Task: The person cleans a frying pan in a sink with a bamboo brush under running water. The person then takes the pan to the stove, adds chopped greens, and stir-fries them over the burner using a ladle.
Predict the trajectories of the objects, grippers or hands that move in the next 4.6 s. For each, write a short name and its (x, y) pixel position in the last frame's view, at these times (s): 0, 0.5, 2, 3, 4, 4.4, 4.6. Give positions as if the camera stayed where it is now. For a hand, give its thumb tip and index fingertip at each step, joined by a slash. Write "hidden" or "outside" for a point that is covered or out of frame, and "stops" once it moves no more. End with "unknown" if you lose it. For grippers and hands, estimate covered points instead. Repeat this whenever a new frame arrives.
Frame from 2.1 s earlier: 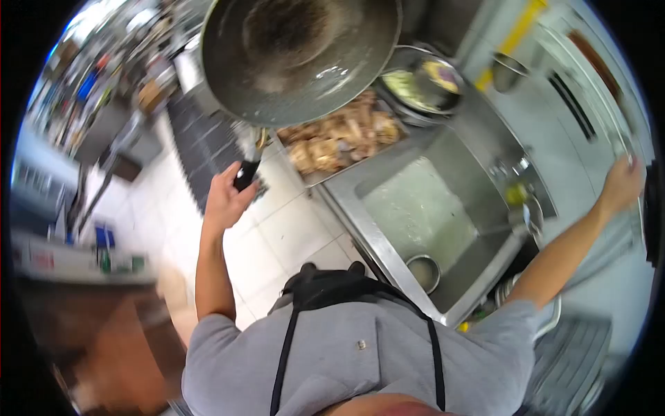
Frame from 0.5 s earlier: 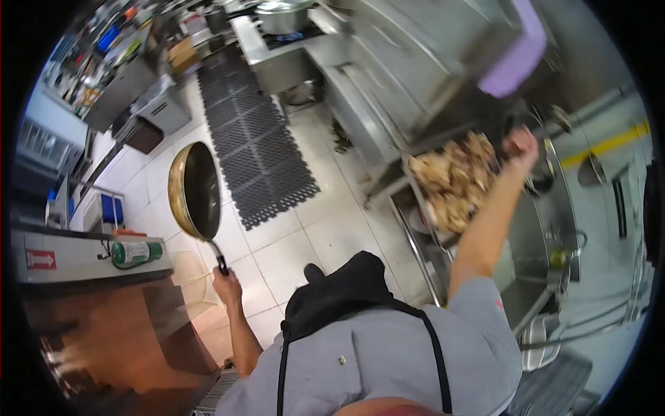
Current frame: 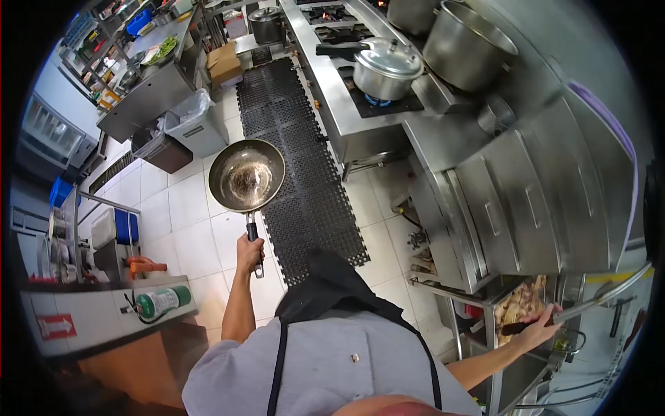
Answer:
dark frying pan with black handle: (247, 176) (256, 37) (327, 6) stops
long steel ladle with wooden handle: (601, 297) (277, 63) (269, 19) outside outside outside outside
steel mixing bowl: (161, 52) (161, 52) (161, 52) (161, 52) (158, 61) (191, 23) (212, 16)
chopped leafy greens: (162, 50) (162, 50) (162, 50) (162, 50) (159, 62) (192, 22) (214, 15)
left hand: (261, 240)/(257, 240) (246, 71)/(244, 73) (225, 46)/(224, 52) (208, 67)/(209, 73) (154, 64)/(153, 68) (182, 23)/(182, 24) (201, 16)/(201, 16)
right hand: (551, 303)/(555, 301) (279, 105)/(286, 103) (268, 26)/(275, 27) outside (244, 6)/(249, 7) outside outside

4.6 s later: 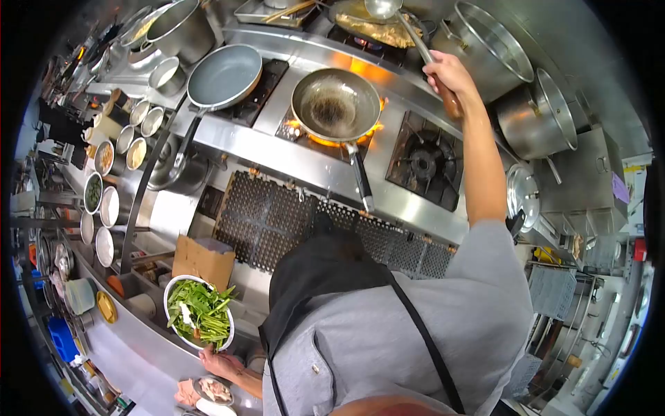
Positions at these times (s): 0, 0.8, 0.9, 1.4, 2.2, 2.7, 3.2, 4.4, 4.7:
long steel ladle with wooden handle: (414, 40) (394, 15) (397, 13) (410, 44) (402, 143) (412, 126) (417, 131) (543, 120) (454, 98)
steel mixing bowl: (198, 313) (198, 285) (196, 281) (187, 223) (337, 75) (357, 62) (360, 63) (208, 311) (228, 406)
chopped leafy greens: (201, 311) (199, 288) (199, 283) (197, 223) (331, 92) (335, 108) stops
left hand: (208, 347)/(206, 346) (210, 319)/(206, 317) (206, 315)/(203, 313) (180, 252)/(180, 245) (322, 78)/(315, 80) (329, 69)/(331, 65) (324, 73)/(331, 67) (207, 329)/(206, 327) (235, 394)/(235, 391)
right hand: (422, 68)/(420, 64) (400, 25)/(402, 27) (405, 21)/(408, 24) (431, 61)/(429, 63) (413, 193)/(415, 167) (434, 189)/(431, 158) (441, 195)/(438, 166) (569, 136)/(560, 117) (496, 155)/(485, 129)

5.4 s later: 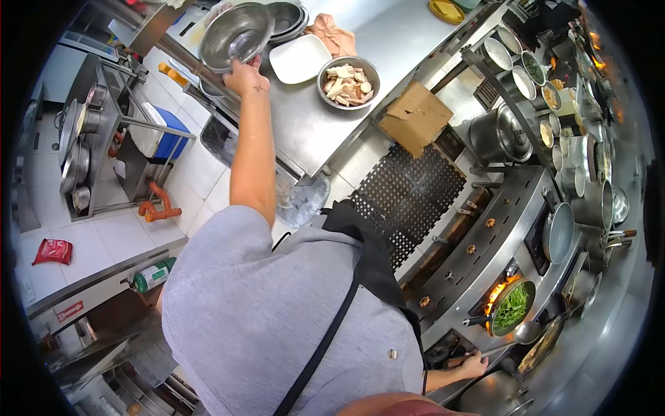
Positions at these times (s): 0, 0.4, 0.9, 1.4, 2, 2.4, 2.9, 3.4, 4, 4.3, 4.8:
long steel ladle with wooden handle: (499, 348) (502, 344) (486, 347) (476, 337) (477, 327) (473, 306) (479, 329) (479, 332) (482, 338) (480, 334) (487, 334)
steel mixing bowl: (237, 36) (236, 63) stops
left hand: (239, 55)/(239, 58) (388, 141)/(383, 144) (478, 327)/(472, 327) (482, 303)/(483, 301) (497, 290)/(498, 287) (499, 289)/(500, 285) (505, 292)/(503, 287) (502, 284)/(501, 279) (504, 292)/(498, 286) (475, 230)/(468, 224) (468, 203)/(463, 203)
right hand: (477, 352)/(486, 352) (479, 350)/(486, 349) (457, 346)/(458, 350) (449, 340)/(449, 342) (462, 300)/(462, 302) (459, 284)/(459, 288) (467, 306)/(468, 309) (467, 311)/(468, 314) (472, 317)/(470, 320) (467, 318)/(465, 321) (474, 325)/(471, 327)

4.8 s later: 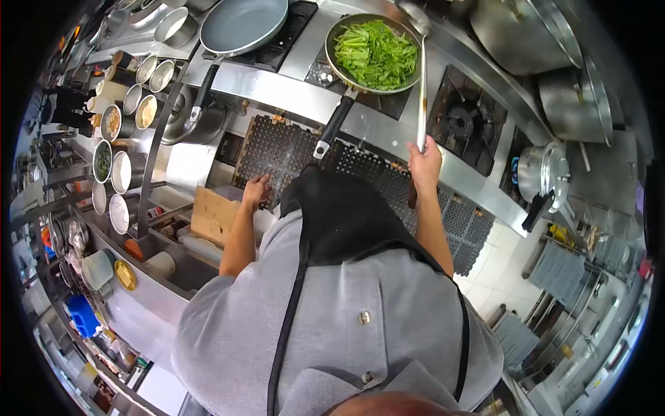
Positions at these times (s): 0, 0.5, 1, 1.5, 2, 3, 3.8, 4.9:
long steel ladle with wooden handle: (423, 94) (406, 92) (367, 107) stops
pink wiping cloth: (209, 353) (209, 353) (209, 353) (209, 351) (166, 283) (325, 72) (279, 60) (463, 192)
left hand: (268, 178)/(270, 181) (270, 211)/(272, 217) (275, 253)/(277, 259) (201, 350)/(197, 352) (159, 287)/(152, 274) (216, 246)/(222, 247) (222, 248)/(229, 251) (269, 242)/(269, 248)
right hand: (410, 143)/(414, 143) (394, 132)/(409, 120) (357, 144)/(370, 122) (271, 98)/(271, 68) (174, 284)/(157, 270) (297, 77)/(305, 76) (273, 59)/(281, 57) (448, 182)/(454, 177)

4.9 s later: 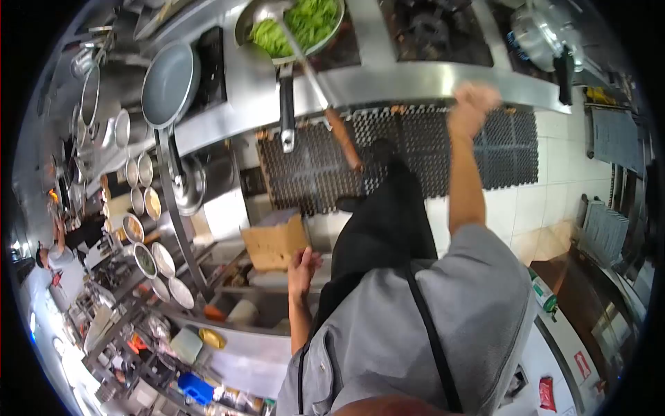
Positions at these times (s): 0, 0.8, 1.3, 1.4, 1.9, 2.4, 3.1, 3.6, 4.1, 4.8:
dark frying pan with black handle: (290, 25) (290, 25) (290, 25) (290, 25) (290, 25) (290, 25) (290, 25) (294, 47) (296, 48) (290, 29)
long steel ladle with wooden handle: (312, 78) (312, 78) (312, 78) (312, 78) (312, 78) (312, 78) (312, 78) (372, 44) (376, 43) (344, 56)
chopped leafy greens: (294, 27) (294, 27) (294, 27) (294, 27) (294, 27) (294, 27) (294, 27) (298, 46) (294, 44) (282, 2)
pink wiping cloth: (477, 96) (372, 73) (559, 126) (533, 102) (397, 197) (347, 368) hidden hidden hidden hidden
left hand: (307, 254)/(311, 258) (368, 232)/(371, 236) (355, 227)/(356, 227) (356, 226)/(355, 227) (410, 202)/(372, 200) (353, 368)/(342, 371) (332, 247)/(333, 241) (343, 124)/(340, 132) (339, 124)/(337, 129) (322, 132)/(316, 124)
right hand: (454, 95)/(456, 85) (380, 84)/(373, 68) (558, 123)/(556, 126) (540, 113)/(543, 111) (402, 189)/(384, 187) (439, 142)/(443, 142) (351, 124)/(356, 113) (415, 114)/(421, 116) (411, 114)/(419, 110) (421, 112)/(411, 78)

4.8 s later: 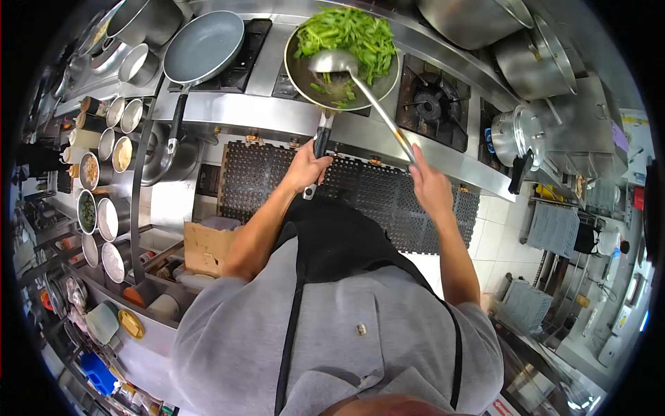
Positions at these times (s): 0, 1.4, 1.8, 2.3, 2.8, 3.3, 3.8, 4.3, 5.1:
dark frying pan with black handle: (341, 64) (334, 61) (333, 61) (330, 59) (336, 59) (336, 59) (332, 53) (331, 88) (337, 71)
long steel ladle with wooden handle: (378, 109) (371, 105) (375, 97) (362, 110) (367, 85) (378, 91) (361, 105) (403, 120) (394, 107)
chopped leafy greens: (347, 40) (332, 60) (327, 66) (332, 60) (332, 64) (332, 64) (331, 54) (327, 91) (336, 74)
left hand: (333, 158)/(330, 150) (340, 137)/(334, 136) (340, 136)/(333, 136) (329, 123)/(327, 131) (271, 89)/(270, 87) (305, 54)/(301, 49) (338, 128)/(333, 135) (342, 169)/(338, 170) (350, 151)/(344, 150)
right hand: (414, 171)/(417, 145) (399, 152)/(402, 130) (397, 145)/(401, 124) (383, 151)/(387, 136) (379, 139)/(387, 121) (390, 146)/(398, 132) (372, 157)/(380, 157) (440, 171)/(436, 156) (419, 170)/(422, 148)

